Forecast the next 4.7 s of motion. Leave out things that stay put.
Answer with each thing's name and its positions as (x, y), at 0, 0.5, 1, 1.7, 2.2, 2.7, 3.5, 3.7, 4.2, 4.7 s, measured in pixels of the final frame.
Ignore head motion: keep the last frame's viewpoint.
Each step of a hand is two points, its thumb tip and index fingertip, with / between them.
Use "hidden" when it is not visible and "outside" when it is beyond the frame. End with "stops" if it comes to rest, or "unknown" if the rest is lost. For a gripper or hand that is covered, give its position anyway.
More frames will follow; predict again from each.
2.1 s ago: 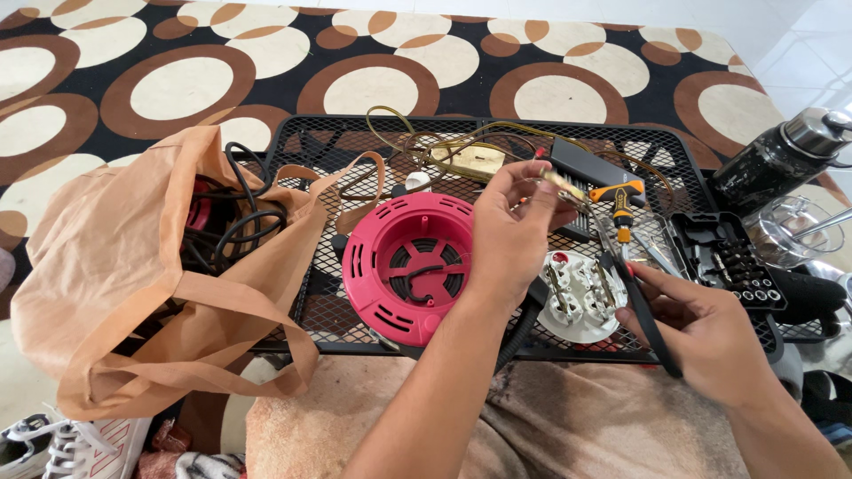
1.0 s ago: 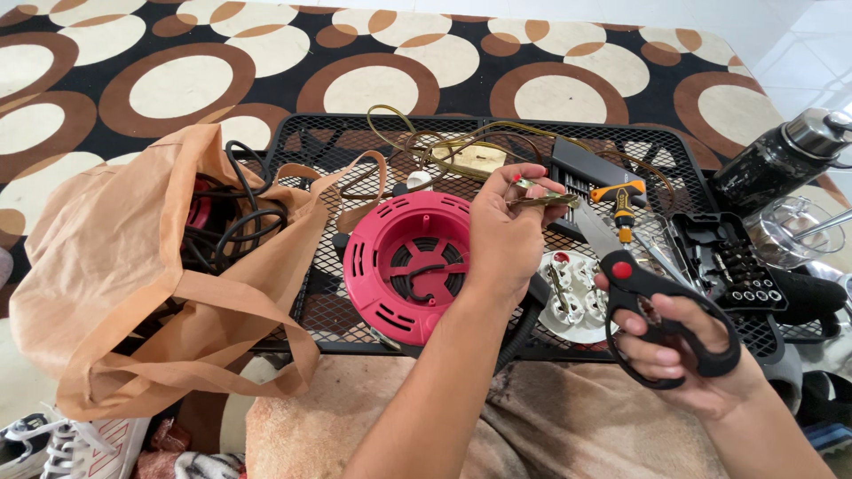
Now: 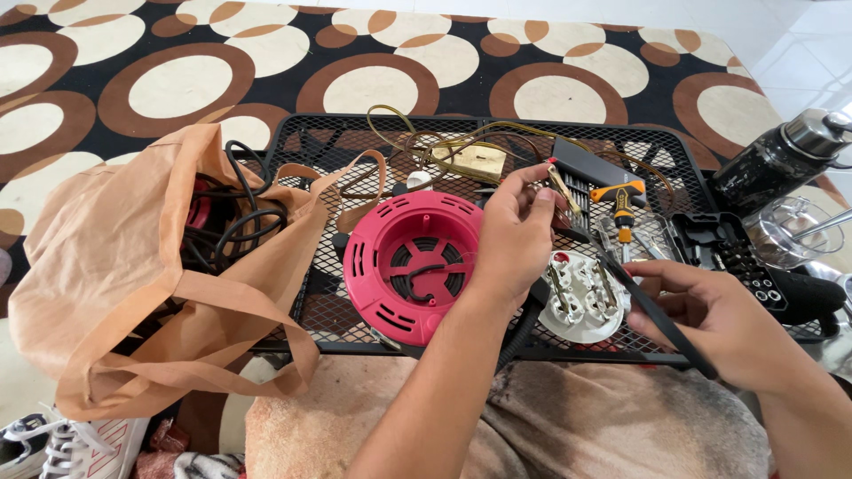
black-handled scissors with red pivot: (631, 285) (628, 287) (620, 287) (616, 289) (609, 275) (593, 262) (554, 273) (553, 270) (583, 269) (566, 277)
brass contact strips with red indicator light: (560, 189) (554, 184) (554, 185) (550, 185) (530, 180) (502, 178) (467, 196) (467, 197) (474, 193) (491, 188)
left hand: (550, 191)/(555, 170) (542, 187)/(548, 167) (543, 190)/(549, 167) (539, 189)/(543, 165) (523, 178)/(527, 151) (496, 174)/(496, 148) (457, 193)/(459, 166) (456, 193)/(460, 167) (463, 188)/(467, 164) (482, 187)/(484, 160)
right hand: (631, 323)/(625, 275) (624, 323)/(624, 269) (618, 321)/(618, 267) (614, 325)/(612, 274) (607, 309)/(601, 260) (593, 293)/(578, 248) (566, 307)/(552, 256) (573, 312)/(555, 247) (578, 309)/(579, 257) (568, 315)/(573, 263)

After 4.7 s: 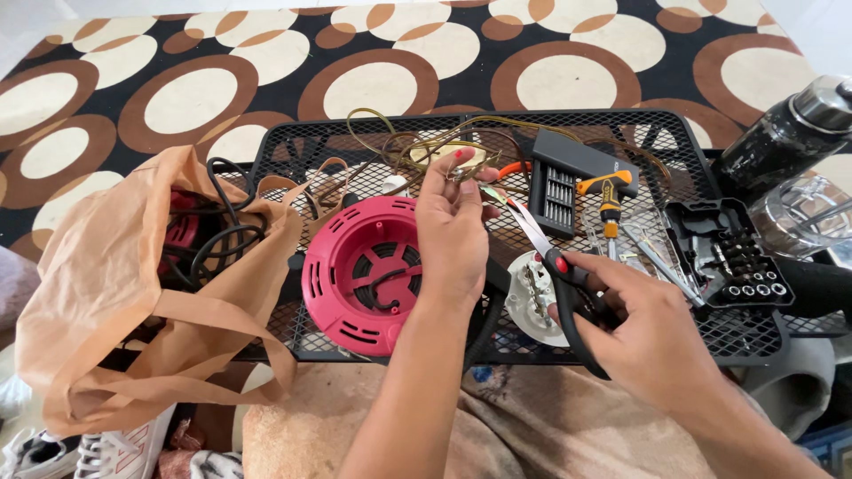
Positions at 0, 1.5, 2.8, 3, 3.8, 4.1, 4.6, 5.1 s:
black-handled scissors with red pivot: (560, 273) (564, 267) (571, 259) (586, 247) (752, 286) (749, 318) (743, 305) (595, 208)
brass contact strips with red indicator light: (482, 182) (487, 182) (485, 174) (482, 174) (485, 165) (485, 164) (484, 166) (505, 188)
left hand: (472, 182)/(473, 154) (481, 179)/(481, 154) (481, 175)/(481, 154) (477, 177)/(479, 156) (482, 177)/(483, 160) (481, 176)/(482, 159) (478, 177)/(480, 163) (498, 172)/(497, 174)
right hand: (562, 312)/(568, 257) (548, 303)/(564, 251) (576, 294)/(575, 235) (577, 283)/(586, 229) (742, 322)/(748, 275) (750, 356)/(749, 308) (721, 339)/(733, 289) (582, 241)/(588, 193)

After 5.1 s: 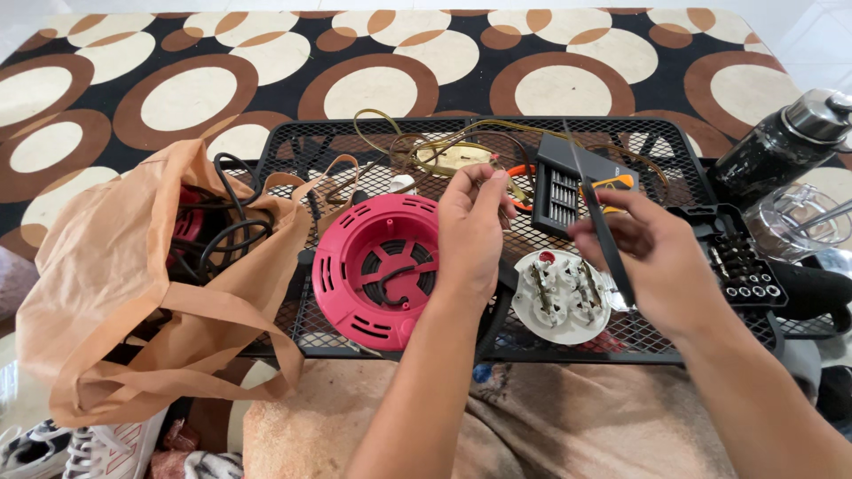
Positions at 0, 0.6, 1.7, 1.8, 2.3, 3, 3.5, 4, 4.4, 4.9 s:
black-handled scissors with red pivot: (595, 213) (566, 188) (574, 185) (584, 184) (604, 180) (596, 191) (536, 180) (532, 184) (507, 182) (507, 182)
brass contact strips with red indicator light: (507, 192) (531, 199) (542, 196) (541, 190) (560, 189) (559, 206) (548, 203) stops
left hand: (501, 176)/(500, 177) (513, 175)/(516, 179) (523, 171)/(530, 177) (516, 171)/(531, 172) (526, 172)/(536, 178) (554, 184)/(548, 187) (544, 182)/(538, 183) stops
right hand: (582, 245)/(588, 198) (551, 219)/(560, 176) (556, 216)/(567, 177) (563, 214)/(575, 175) (581, 206)/(593, 176) (578, 222)/(588, 188) (543, 207)/(553, 177) (537, 218)/(548, 194) (574, 243)/(569, 217) (547, 285)/(553, 265)

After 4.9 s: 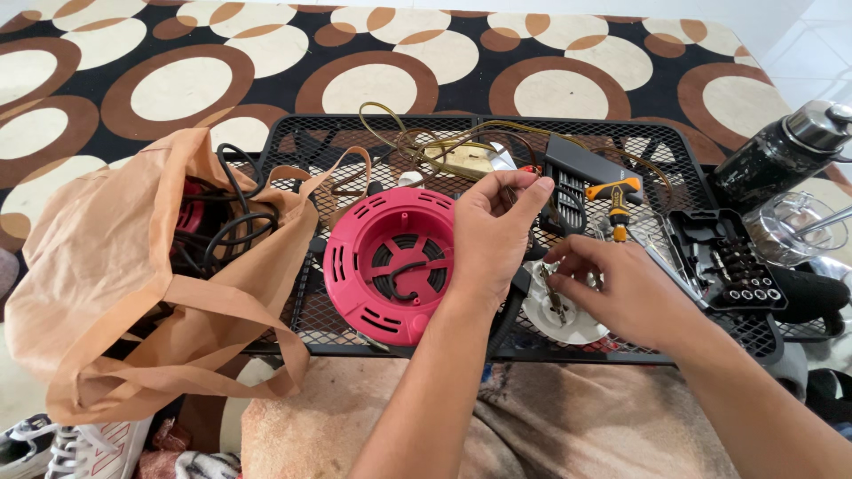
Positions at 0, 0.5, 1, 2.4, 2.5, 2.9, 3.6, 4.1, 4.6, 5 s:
brass contact strips with red indicator light: (549, 209) (553, 213) (552, 230) (600, 233) (606, 233) (594, 223) (592, 246) (601, 252) (605, 280) (585, 288)
left hand: (545, 183)/(539, 185) (551, 186)/(547, 189) (564, 196)/(559, 198) (598, 197)/(596, 193) (600, 199)/(600, 193) (599, 200)/(603, 195) (582, 244)/(595, 217) (584, 251)/(585, 223) (574, 272)/(573, 222) (569, 268)/(552, 250)
right hand: (549, 286)/(554, 266) (554, 292)/(556, 262) (562, 227)/(552, 216) (611, 241)/(603, 240) (623, 234)/(615, 231) (596, 235)/(592, 209) (599, 247)/(593, 252) (607, 258)/(604, 255) (604, 278)/(586, 246) (591, 278)/(576, 246)

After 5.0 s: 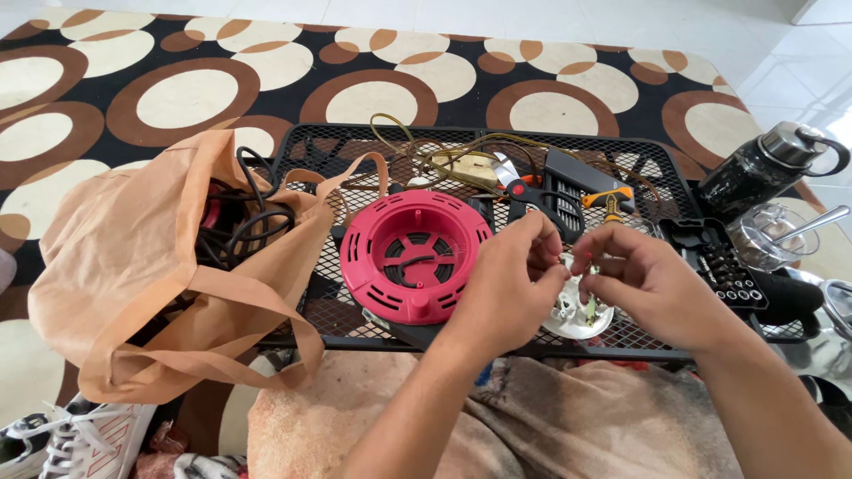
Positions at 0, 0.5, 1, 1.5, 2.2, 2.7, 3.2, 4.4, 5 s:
brass contact strips with red indicator light: (583, 290) (535, 260) (554, 248) (635, 284) (605, 284) (612, 290) hidden hidden hidden
pink and black cable reel: (417, 257) (417, 257) (440, 261) (437, 261) (431, 267) stops
left hand: (568, 271)/(551, 254) (483, 212)/(484, 198) (462, 252)/(462, 243) (453, 263)/(463, 241) (469, 253)/(453, 233) (477, 252)/(467, 230) (479, 256)/(467, 231) (468, 257)/(456, 233) (467, 256)/(455, 233)
right hand: (587, 283)/(572, 254) (548, 235)/(537, 226) (569, 222)/(559, 216) (630, 262)/(619, 257) (584, 271)/(592, 252) (593, 253)/(601, 223) (521, 254)/(521, 226) (500, 255)/(499, 238) (514, 243)/(527, 247)

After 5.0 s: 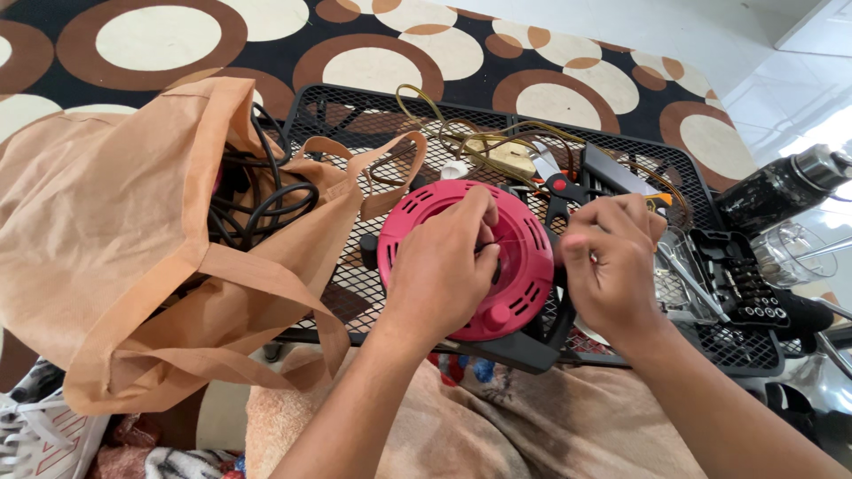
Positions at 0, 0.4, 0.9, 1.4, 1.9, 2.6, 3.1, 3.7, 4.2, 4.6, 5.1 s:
pink and black cable reel: (466, 259) (454, 257) (451, 258) (457, 260) (462, 260) (461, 258) (464, 258) (468, 257) (465, 256) (450, 259) (438, 263)
left hand: (494, 248)/(486, 222) (484, 247)/(473, 221) (482, 246)/(471, 220) (486, 247)/(479, 219) (495, 253)/(495, 222) (493, 247)/(489, 225) (504, 247)/(520, 238) (513, 242)/(509, 239) (519, 247)/(511, 242) (515, 248)/(508, 245) (494, 244)/(491, 251)
right hand: (545, 238)/(555, 243) (507, 249)/(515, 231) (535, 215)/(538, 238) (521, 238)/(524, 209) (516, 221)/(524, 223) (527, 257)/(532, 228) (537, 238)/(545, 243) (546, 255)/(565, 227) (530, 247)/(534, 235) (523, 235)/(532, 253) (506, 264)/(517, 234)

